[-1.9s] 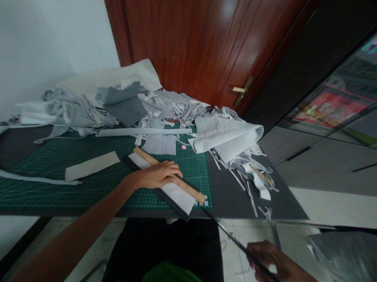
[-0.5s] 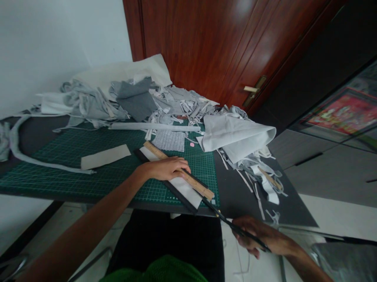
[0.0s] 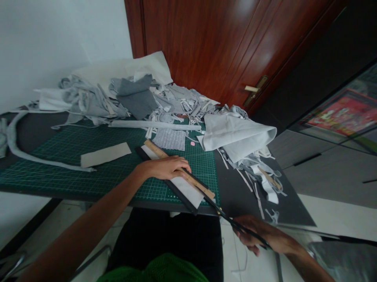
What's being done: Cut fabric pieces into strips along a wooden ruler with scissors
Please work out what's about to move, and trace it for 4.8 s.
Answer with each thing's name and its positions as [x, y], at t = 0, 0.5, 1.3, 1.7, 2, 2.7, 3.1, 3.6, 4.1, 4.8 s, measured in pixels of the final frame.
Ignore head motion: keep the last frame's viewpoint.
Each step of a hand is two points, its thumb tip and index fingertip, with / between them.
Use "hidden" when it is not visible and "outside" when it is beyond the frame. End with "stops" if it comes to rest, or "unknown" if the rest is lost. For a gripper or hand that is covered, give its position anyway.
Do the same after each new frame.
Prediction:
left hand: [187, 176]/[189, 177] [188, 176]/[189, 178] [188, 177]/[190, 178] [187, 177]/[189, 178] [187, 176]/[189, 177] [183, 184]/[195, 173] [186, 207]/[192, 207] [186, 216]/[197, 208] stops
right hand: [240, 243]/[244, 240] [236, 242]/[240, 238] [237, 243]/[241, 243] [236, 241]/[240, 240] [236, 239]/[240, 240] [235, 238]/[240, 240] [235, 238]/[241, 239] [237, 230]/[243, 232] [237, 230]/[242, 230] [241, 231]/[245, 231]

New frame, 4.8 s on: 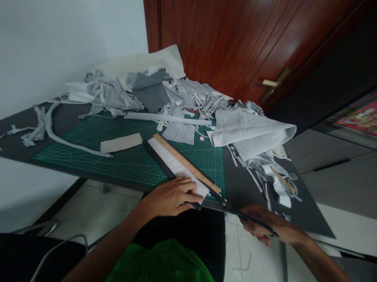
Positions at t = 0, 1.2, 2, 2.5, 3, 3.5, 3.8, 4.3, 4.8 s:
black scissors: [228, 206] [226, 207] [227, 207] [227, 207] [227, 207] [223, 205] [221, 203] [218, 203] [217, 204]
left hand: [193, 206]/[202, 202] [192, 206]/[202, 203] [193, 208]/[202, 204] [193, 207]/[202, 204] [193, 207]/[203, 204] [193, 206]/[203, 206] [192, 207]/[203, 207] [191, 205]/[203, 208] [189, 204]/[202, 211]
right hand: [245, 227]/[250, 228] [241, 227]/[250, 233] [240, 229]/[250, 234] [240, 227]/[251, 233] [240, 227]/[247, 232] [237, 225]/[246, 230] [234, 223]/[244, 228] [232, 221]/[240, 226] [232, 224]/[240, 229]

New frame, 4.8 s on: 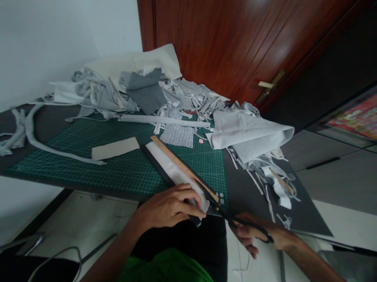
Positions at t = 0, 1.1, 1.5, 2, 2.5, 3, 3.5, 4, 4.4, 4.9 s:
black scissors: [221, 211] [214, 211] stops
left hand: [192, 213]/[205, 220] [183, 215]/[196, 225] stops
right hand: [238, 233]/[245, 237] [229, 237]/[234, 241] [225, 234]/[231, 240] [225, 234]/[230, 238] [226, 234]/[233, 239] [225, 233]/[232, 237] [226, 233]/[234, 238] stops

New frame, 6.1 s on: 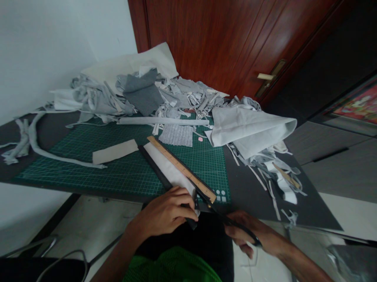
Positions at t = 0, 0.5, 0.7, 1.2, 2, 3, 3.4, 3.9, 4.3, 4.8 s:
black scissors: [213, 209] [212, 210] [212, 210] [212, 210] [212, 209] [213, 209] [213, 209] [207, 199] [202, 195] [199, 192]
right hand: [225, 232]/[238, 237] [224, 232]/[236, 238] [224, 234]/[236, 238] [223, 234]/[235, 240] [223, 235]/[236, 240] [224, 234]/[237, 240] [224, 229]/[236, 235] [215, 219]/[226, 225] [208, 215]/[222, 223] [204, 214]/[219, 221]

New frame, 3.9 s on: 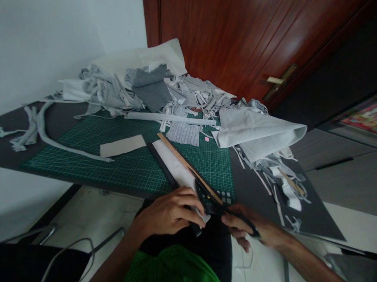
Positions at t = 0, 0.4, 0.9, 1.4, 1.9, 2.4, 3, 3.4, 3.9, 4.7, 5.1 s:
black scissors: [213, 200] [209, 195] [206, 192] [205, 191] [206, 192] stops
left hand: [193, 217]/[206, 230] [192, 217]/[206, 230] [193, 216]/[205, 231] [193, 215]/[206, 230] [192, 215]/[206, 229] [192, 216]/[205, 231] [185, 185]/[190, 180] [176, 171]/[176, 154] [178, 176]/[176, 151] stops
right hand: [222, 220]/[232, 226] [216, 216]/[228, 224] [212, 214]/[225, 222] [213, 214]/[224, 219] [214, 211]/[224, 216] [219, 210]/[229, 215] [220, 213]/[231, 213] [222, 212]/[233, 215] [216, 212]/[228, 216] [218, 212]/[229, 216] [219, 211]/[230, 216]

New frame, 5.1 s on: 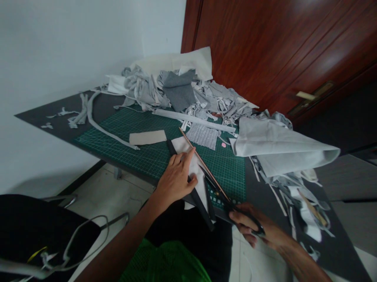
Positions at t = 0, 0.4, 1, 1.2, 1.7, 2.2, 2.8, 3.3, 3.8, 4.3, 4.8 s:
black scissors: [220, 196] [219, 194] [219, 194] [216, 193] [216, 187] [214, 184] [211, 183] stops
wooden ruler: [202, 163] [207, 164] [214, 157] stops
left hand: [194, 175]/[197, 148] [192, 167]/[199, 145] [199, 151]/[204, 149] [192, 169]/[198, 155] [194, 174]/[196, 154] [197, 171]/[193, 146] stops
right hand: [229, 215]/[239, 223] [228, 215]/[237, 222] [227, 213]/[235, 221] [224, 210]/[234, 223] [221, 204]/[232, 213] [218, 206]/[233, 212] [216, 201]/[229, 209] [215, 200]/[228, 206] stops

